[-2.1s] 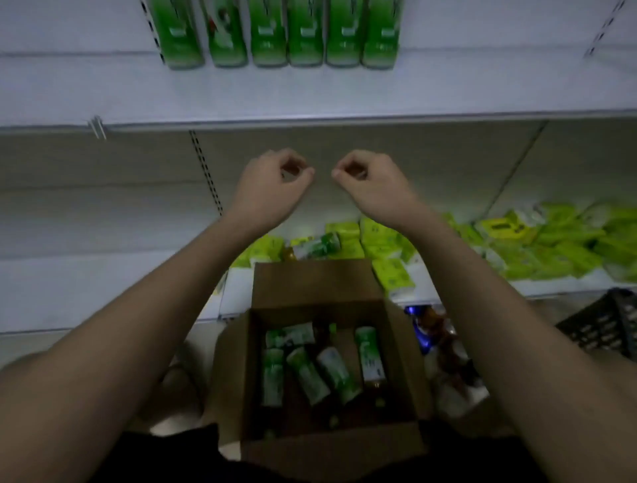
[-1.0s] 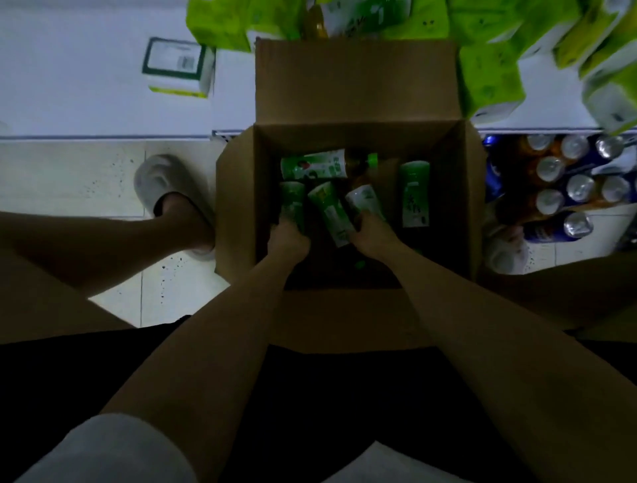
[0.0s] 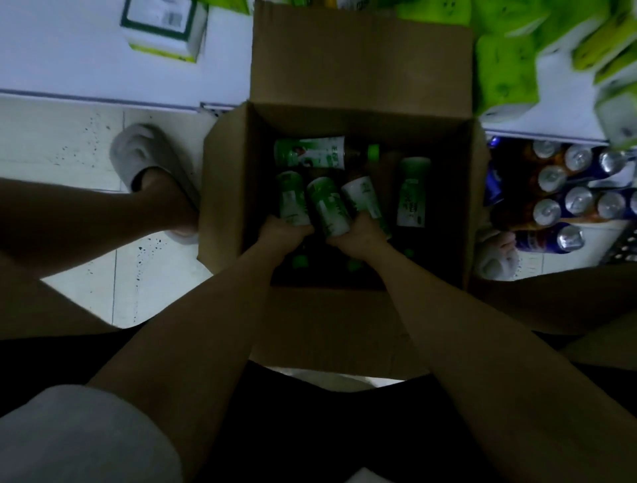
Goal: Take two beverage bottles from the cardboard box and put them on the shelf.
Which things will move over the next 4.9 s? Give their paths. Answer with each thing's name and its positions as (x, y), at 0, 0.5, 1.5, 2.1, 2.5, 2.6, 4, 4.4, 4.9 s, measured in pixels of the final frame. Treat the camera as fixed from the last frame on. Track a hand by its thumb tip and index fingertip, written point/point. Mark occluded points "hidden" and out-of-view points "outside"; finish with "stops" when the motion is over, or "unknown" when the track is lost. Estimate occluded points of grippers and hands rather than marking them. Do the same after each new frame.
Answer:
green tea bottle: (295, 214) (300, 236) (300, 204) (285, 212) (288, 205) (289, 200) hidden hidden hidden
green tea bottle: (333, 217) (358, 255) (335, 219) (333, 227) (335, 221) (335, 222) hidden hidden hidden
left hand: (317, 226)/(288, 217) (307, 215)/(307, 216) (318, 223)/(292, 189) (309, 224)/(280, 198) (310, 218)/(283, 195) (310, 215)/(282, 193) unknown
right hand: (322, 237)/(353, 216) (350, 235)/(359, 241) (323, 212)/(351, 192) (348, 229)/(357, 225) (331, 233)/(352, 220) (329, 233)/(346, 222) unknown

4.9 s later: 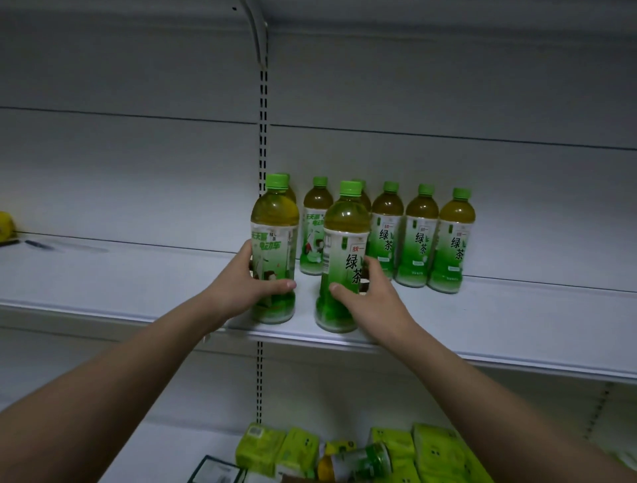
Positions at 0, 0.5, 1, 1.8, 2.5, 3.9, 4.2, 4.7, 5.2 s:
green tea bottle: (274, 251) (272, 238) (272, 230) (266, 231) stops
green tea bottle: (343, 258) (329, 244) (318, 232) (310, 231) stops
left hand: (296, 283)/(279, 243) (287, 263)/(272, 238) (286, 256)/(270, 233) (289, 269)/(267, 269) (323, 428)/(321, 432) outside outside outside outside
right hand: (329, 283)/(350, 251) (311, 273)/(330, 256) (299, 258)/(321, 245) (330, 286)/(343, 281) (346, 418)/(361, 435) outside outside outside outside

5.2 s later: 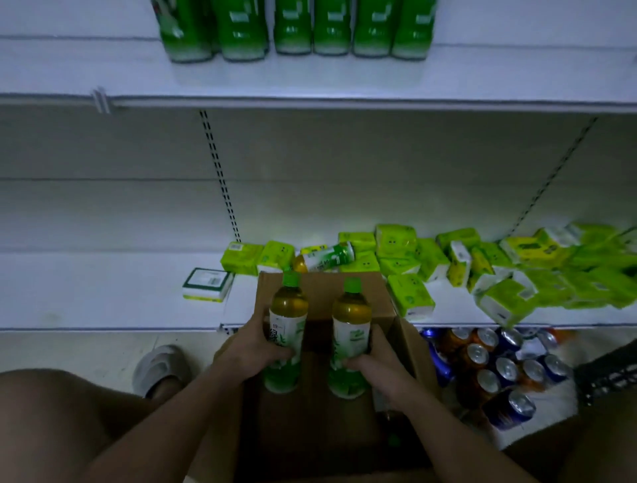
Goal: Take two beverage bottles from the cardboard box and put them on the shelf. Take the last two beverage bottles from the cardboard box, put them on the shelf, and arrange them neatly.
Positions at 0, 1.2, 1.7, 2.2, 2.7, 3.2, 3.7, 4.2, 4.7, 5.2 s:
green tea bottle: (286, 335) outside outside outside outside stops
green tea bottle: (349, 339) outside outside outside outside outside stops
green tea bottle: (384, 406) (384, 406) (384, 406) (384, 406) (384, 406) (384, 406) (384, 406) (382, 381) (360, 384) (357, 397)
left hand: (292, 362)/(281, 320) outside outside outside outside (335, 63)/(325, 73) (312, 305)/(306, 309) (325, 287)/(320, 279) (323, 268)/(312, 253) (319, 258)/(313, 238)
right hand: (339, 365)/(350, 327) outside outside outside (335, 18)/(365, 4) (339, 69)/(329, 81) (361, 331)/(361, 342) (368, 377)/(383, 360) (356, 416)/(345, 387) (348, 393)/(340, 378)

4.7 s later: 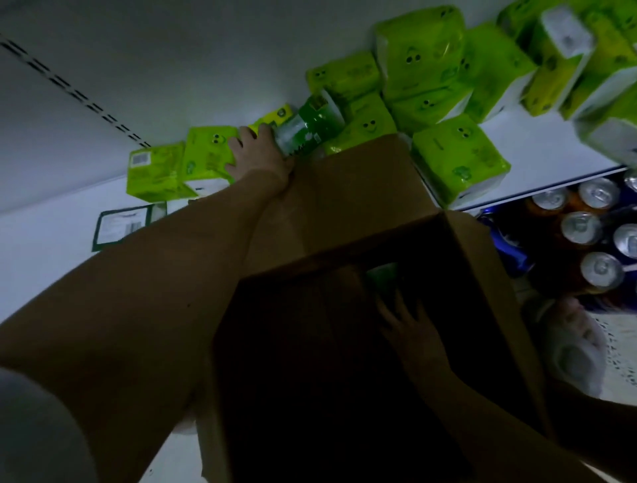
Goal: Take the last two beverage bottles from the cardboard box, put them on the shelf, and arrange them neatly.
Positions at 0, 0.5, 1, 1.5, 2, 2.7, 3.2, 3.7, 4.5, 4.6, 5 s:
green tea bottle: (390, 299) (389, 321) (380, 331) hidden hidden hidden hidden hidden hidden hidden hidden
green tea bottle: (297, 131) (283, 122) (247, 176) outside hidden hidden hidden hidden hidden hidden hidden
left hand: (294, 159)/(268, 135) (278, 147)/(254, 109) (260, 196)/(218, 195) outside unknown
right hand: (394, 353)/(372, 316) (378, 331)/(363, 309) (367, 346)/(377, 294) unknown

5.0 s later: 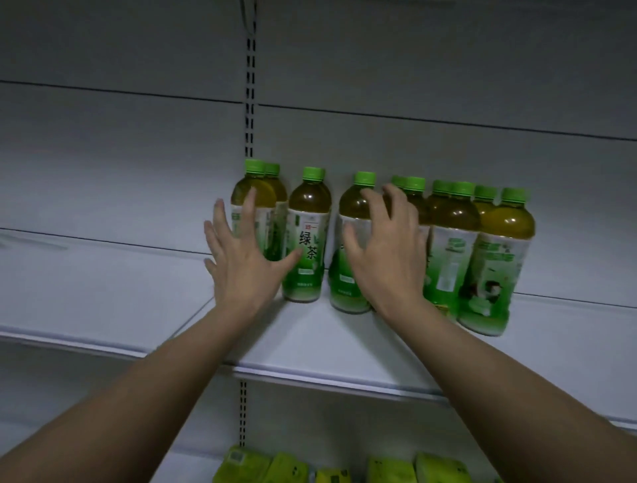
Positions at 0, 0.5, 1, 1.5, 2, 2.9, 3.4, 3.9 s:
green tea bottle: (253, 219) (274, 224) (269, 223) (270, 224) (275, 229) stops
green tea bottle: (410, 234) (399, 239) (398, 241) stops
green tea bottle: (497, 263) (497, 263) (497, 263) (497, 263) (486, 256) (483, 255) stops
green tea bottle: (449, 253) (449, 253) (449, 253) (449, 253) (446, 254) (434, 250) stops
left hand: (301, 249)/(250, 189) (334, 264)/(266, 196) (332, 263)/(277, 197) (331, 265)/(281, 202) (408, 284)/(385, 208) (409, 296)/(398, 228) (409, 298)/(397, 228) (404, 296)/(395, 234)
right hand: (349, 222)/(366, 189) (343, 215)/(369, 179) (342, 223)/(372, 182) (342, 226)/(368, 186) (454, 225)/(490, 183) (432, 232)/(469, 206) (422, 292)/(483, 230) (425, 296)/(476, 236)

